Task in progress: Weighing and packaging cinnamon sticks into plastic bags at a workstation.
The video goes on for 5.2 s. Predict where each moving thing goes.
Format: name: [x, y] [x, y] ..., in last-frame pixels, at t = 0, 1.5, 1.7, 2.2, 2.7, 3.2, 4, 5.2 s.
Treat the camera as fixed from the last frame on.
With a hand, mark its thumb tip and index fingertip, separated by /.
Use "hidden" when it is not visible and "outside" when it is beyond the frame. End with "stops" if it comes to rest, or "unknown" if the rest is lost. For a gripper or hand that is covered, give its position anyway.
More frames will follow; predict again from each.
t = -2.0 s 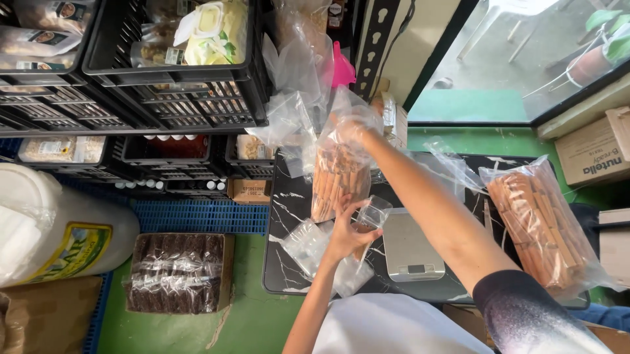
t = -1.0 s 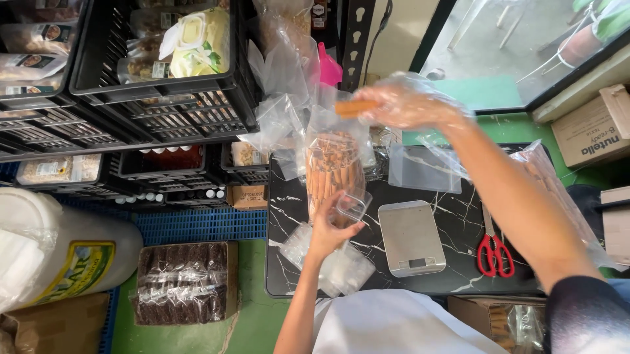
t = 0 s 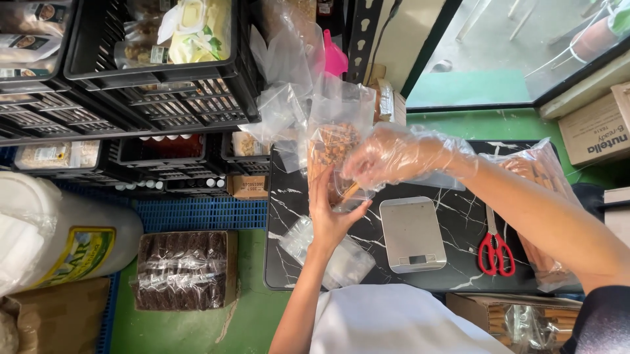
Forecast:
small clear zip pouch: [345, 193] [348, 220] [348, 220] [348, 220] [349, 218] [346, 219] [337, 211] [340, 206]
first bunch of cinnamon sticks: [351, 190] [350, 228] [349, 227] [350, 227] [350, 226] [348, 227] [335, 211] [340, 208]
second bunch of cinnamon sticks: hidden hidden hidden hidden hidden hidden [377, 97] [395, 83]
left hand: [371, 202]/[332, 167] [362, 220]/[348, 200] [362, 218]/[348, 200] [364, 219]/[350, 201] [363, 216]/[349, 202] [359, 218]/[345, 194] [357, 226]/[323, 192] [357, 218]/[334, 189]
right hand: [362, 182]/[350, 178] [358, 119]/[346, 125] [349, 126]/[338, 126] [350, 129]/[344, 128] [341, 123]/[339, 127] [343, 109]/[349, 112] [367, 123]/[363, 107] [405, 89]/[400, 82]

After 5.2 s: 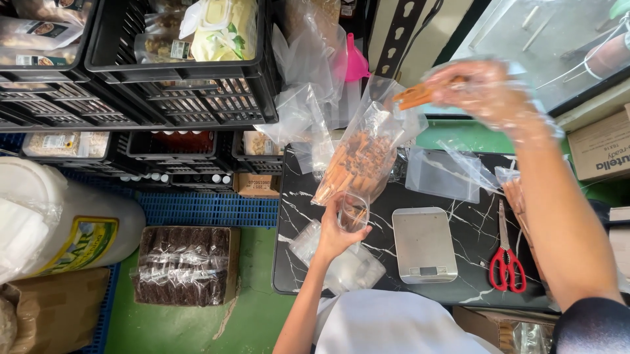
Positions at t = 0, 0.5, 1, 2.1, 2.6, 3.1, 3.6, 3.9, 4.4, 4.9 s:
small clear zip pouch: [353, 213] [384, 230] [383, 262] [409, 270] [418, 273] [415, 274] [416, 267] [406, 251] [403, 243] [400, 249]
second bunch of cinnamon sticks: [421, 93] [393, 225] [393, 244] [420, 251] [427, 258] [431, 258] [434, 259] [421, 250] [417, 244] [407, 244]
left hand: [370, 227]/[348, 195] [406, 255]/[382, 208] [388, 280]/[386, 246] [418, 289]/[406, 259] [427, 314]/[424, 268] [422, 311]/[425, 279] [428, 305]/[427, 266] [420, 284]/[410, 256] [415, 272]/[406, 247] [410, 281]/[404, 265]
right hand: [432, 101]/[426, 92] [402, 217]/[387, 216] [395, 218]/[374, 209] [420, 217]/[417, 222] [422, 227]/[415, 229] [429, 228]/[416, 223] [432, 235]/[428, 233] [433, 242]/[419, 225] [425, 234]/[427, 232] [422, 225]/[414, 220]

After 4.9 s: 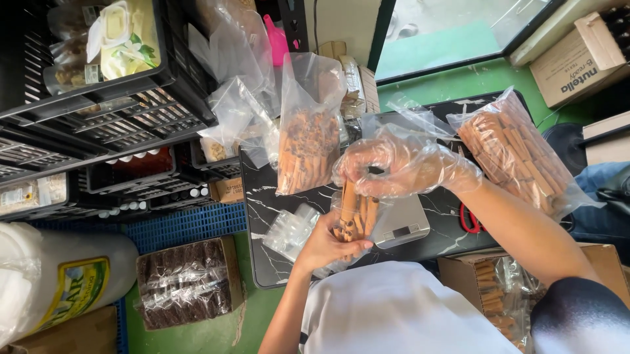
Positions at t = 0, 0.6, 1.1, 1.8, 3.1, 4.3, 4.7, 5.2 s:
small clear zip pouch: [356, 218] [338, 195] [334, 198] [378, 237] [375, 248] [393, 245] stops
second bunch of cinnamon sticks: [362, 212] [342, 190] [340, 189] [374, 239] [374, 250] [389, 253] stops
long cinnamon stick: [348, 199] [328, 63] hidden hidden hidden hidden hidden hidden
left hand: [371, 247]/[363, 234] [353, 213]/[343, 194] [352, 218]/[340, 197] [389, 259]/[392, 231] [385, 268]/[381, 236] [383, 273]/[386, 253] [387, 282]/[392, 243] [387, 279]/[397, 237]
right hand: [353, 191]/[345, 188] [336, 47]/[343, 50] [324, 121]/[324, 123] [378, 208]/[363, 206] [362, 218]/[367, 220] [393, 211]/[391, 215] [402, 172]/[392, 174] [406, 192]/[406, 194]

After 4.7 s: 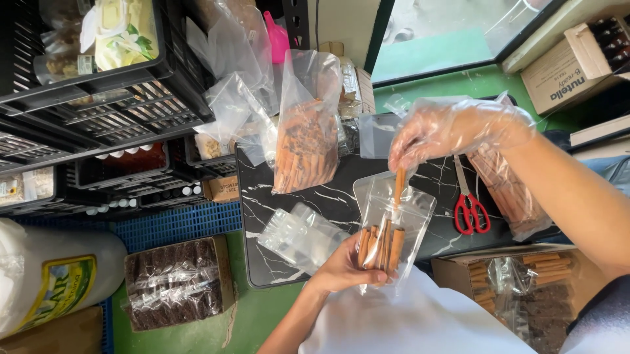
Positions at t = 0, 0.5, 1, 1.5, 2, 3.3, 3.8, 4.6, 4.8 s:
small clear zip pouch: [392, 239] [391, 237] [390, 238] [395, 244] [395, 250] [335, 198] [393, 198] stops
second bunch of cinnamon sticks: [386, 249] [384, 246] [383, 246] [388, 253] [390, 262] [335, 197] [395, 194] stops
left hand: [384, 279]/[390, 241] [385, 276]/[394, 234] [383, 276]/[391, 236] [388, 281]/[390, 244] [394, 281]/[386, 266] [341, 206]/[331, 189] [397, 207]/[390, 189] [363, 226]/[350, 193] [363, 227]/[351, 194]
right hand: [401, 168]/[391, 171] [404, 189]/[405, 191] [404, 212]/[374, 180] [396, 231]/[342, 170] [392, 237]/[327, 190] [332, 210]/[328, 184] [391, 207]/[397, 178] [422, 214]/[444, 183] [423, 215]/[443, 186]

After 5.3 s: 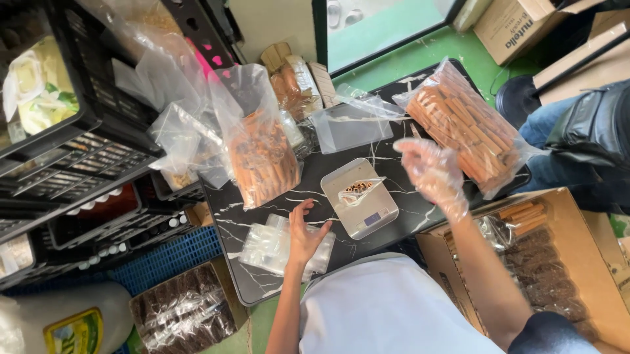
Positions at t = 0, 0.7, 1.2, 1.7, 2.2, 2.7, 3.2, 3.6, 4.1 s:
small clear zip pouch: [358, 191] [358, 191] [358, 191] [357, 188] [352, 195] [346, 196] [343, 198] [342, 199] [347, 201]
second bunch of cinnamon sticks: [358, 187] [358, 187] [358, 187] [357, 191] [351, 202] [345, 202] [336, 209] [339, 210] [345, 208]
thin cinnamon stick: hidden hidden [270, 66] [373, 154] [359, 163] [353, 162] [349, 184] [340, 185] [341, 203]
left hand: [330, 225]/[312, 202] [299, 204]/[291, 196] [312, 207]/[310, 191] [369, 202]/[357, 190] [363, 220]/[353, 208] [357, 217]/[346, 206] [353, 215]/[344, 213] [333, 206]/[333, 207] [327, 187]/[340, 189]
right hand: [403, 161]/[399, 147] [247, 108]/[248, 110] [315, 99]/[311, 99] [389, 144]/[388, 143] [375, 142]/[367, 155] [362, 142]/[356, 153] [345, 164]/[331, 154] [342, 166]/[323, 151] [342, 195]/[306, 172]

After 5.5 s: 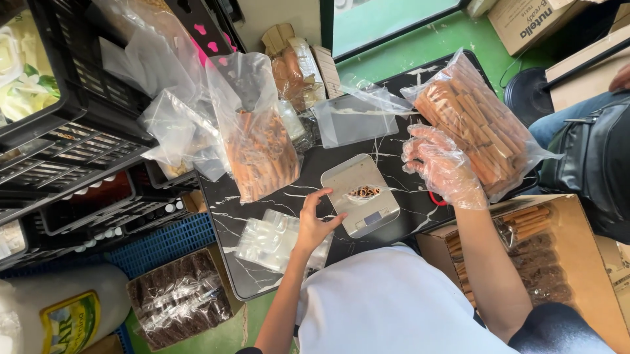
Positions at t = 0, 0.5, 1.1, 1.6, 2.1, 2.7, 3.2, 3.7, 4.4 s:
small clear zip pouch: [365, 194] [365, 194] [365, 194] [365, 194] [365, 194] [362, 201] [354, 205] stops
second bunch of cinnamon sticks: [365, 192] [365, 192] [365, 192] [365, 192] [365, 192] [357, 212] [349, 216] [347, 220] [348, 225]
thick cinnamon stick: hidden hidden hidden hidden [319, 73] [388, 140] [364, 150] [357, 150] [353, 169]
left hand: [345, 217]/[330, 191] [340, 219]/[325, 195] [320, 222]/[304, 206] [318, 221]/[303, 206] [364, 208]/[350, 175] [368, 219]/[361, 205] [361, 222]/[347, 217] [359, 228]/[350, 220] [350, 214]/[347, 202]
right hand: [425, 150]/[413, 132] [412, 136]/[404, 123] [244, 51]/[241, 55] [248, 92]/[252, 97] [335, 50]/[332, 54] [406, 132]/[398, 123] [381, 134]/[370, 133] [360, 134]/[360, 139] [349, 150]/[333, 155]

